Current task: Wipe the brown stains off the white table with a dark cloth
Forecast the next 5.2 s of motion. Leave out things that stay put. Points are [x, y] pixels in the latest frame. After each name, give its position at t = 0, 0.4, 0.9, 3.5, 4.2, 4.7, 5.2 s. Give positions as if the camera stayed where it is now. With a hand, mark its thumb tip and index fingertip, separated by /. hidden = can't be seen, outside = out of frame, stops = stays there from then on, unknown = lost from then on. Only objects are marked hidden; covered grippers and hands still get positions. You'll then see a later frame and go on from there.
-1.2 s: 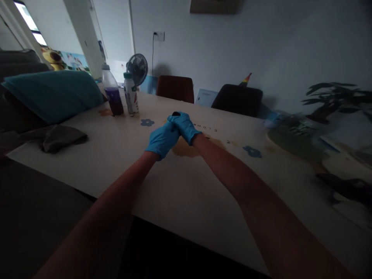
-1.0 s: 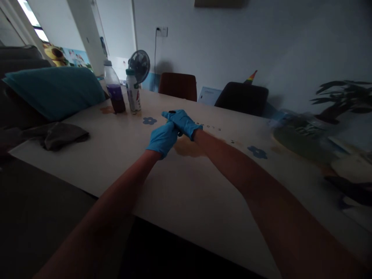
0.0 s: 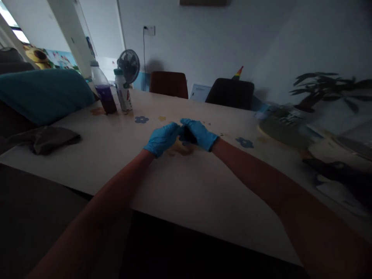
small black cloth: [187, 135] [225, 118] [220, 129] [109, 157] [104, 151] [175, 179] [234, 198]
left hand: [175, 130]/[175, 133] [172, 128]/[173, 132] [214, 117]/[214, 114] [112, 144]/[107, 150] [109, 137]/[106, 132] [181, 182]/[180, 163] [247, 215]/[243, 188]
right hand: [183, 119]/[184, 126] [222, 96]/[221, 99] [220, 82]/[212, 92] unknown

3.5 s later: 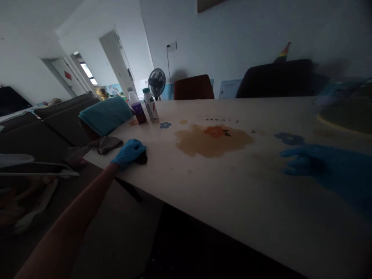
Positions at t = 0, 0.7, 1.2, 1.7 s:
small black cloth: [141, 157] [137, 153] [196, 179] [271, 206]
left hand: [142, 148]/[139, 152] [140, 142]/[139, 138] [202, 182]/[201, 164] [291, 230]/[287, 197]

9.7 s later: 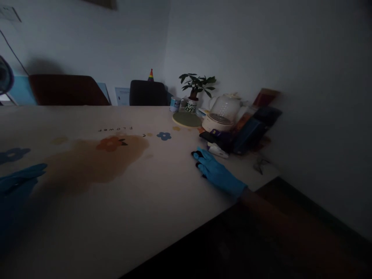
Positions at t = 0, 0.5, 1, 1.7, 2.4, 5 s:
small black cloth: [200, 159] [180, 135] [162, 136] [158, 190] [148, 154] [152, 129]
right hand: [198, 165]/[191, 153] [177, 137]/[178, 128] [163, 136]/[156, 130] [159, 183]/[139, 176] [156, 161]/[142, 154] [150, 130]/[143, 124]

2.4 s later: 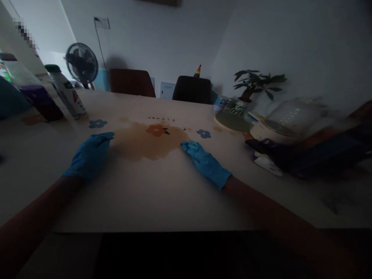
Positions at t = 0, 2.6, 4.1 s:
small black cloth: [186, 147] [192, 126] [120, 178]
right hand: [192, 156]/[180, 146] [190, 125]/[184, 119] [105, 209]/[105, 178]

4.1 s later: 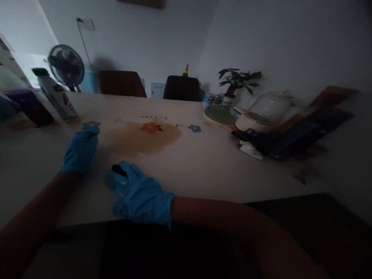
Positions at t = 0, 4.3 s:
right hand: [108, 203]/[105, 175] [72, 171]/[61, 163]

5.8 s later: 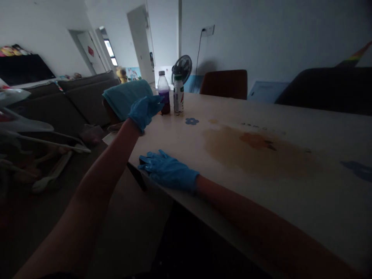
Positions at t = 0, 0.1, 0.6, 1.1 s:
small black cloth: [145, 164] [145, 155] [188, 125] [179, 122]
left hand: [153, 97]/[157, 94] [155, 103]/[157, 100] [168, 114]/[167, 114] [170, 122]/[172, 118]
right hand: [148, 173]/[137, 168] [147, 162]/[139, 155] [185, 127]/[183, 120] [178, 125]/[176, 120]

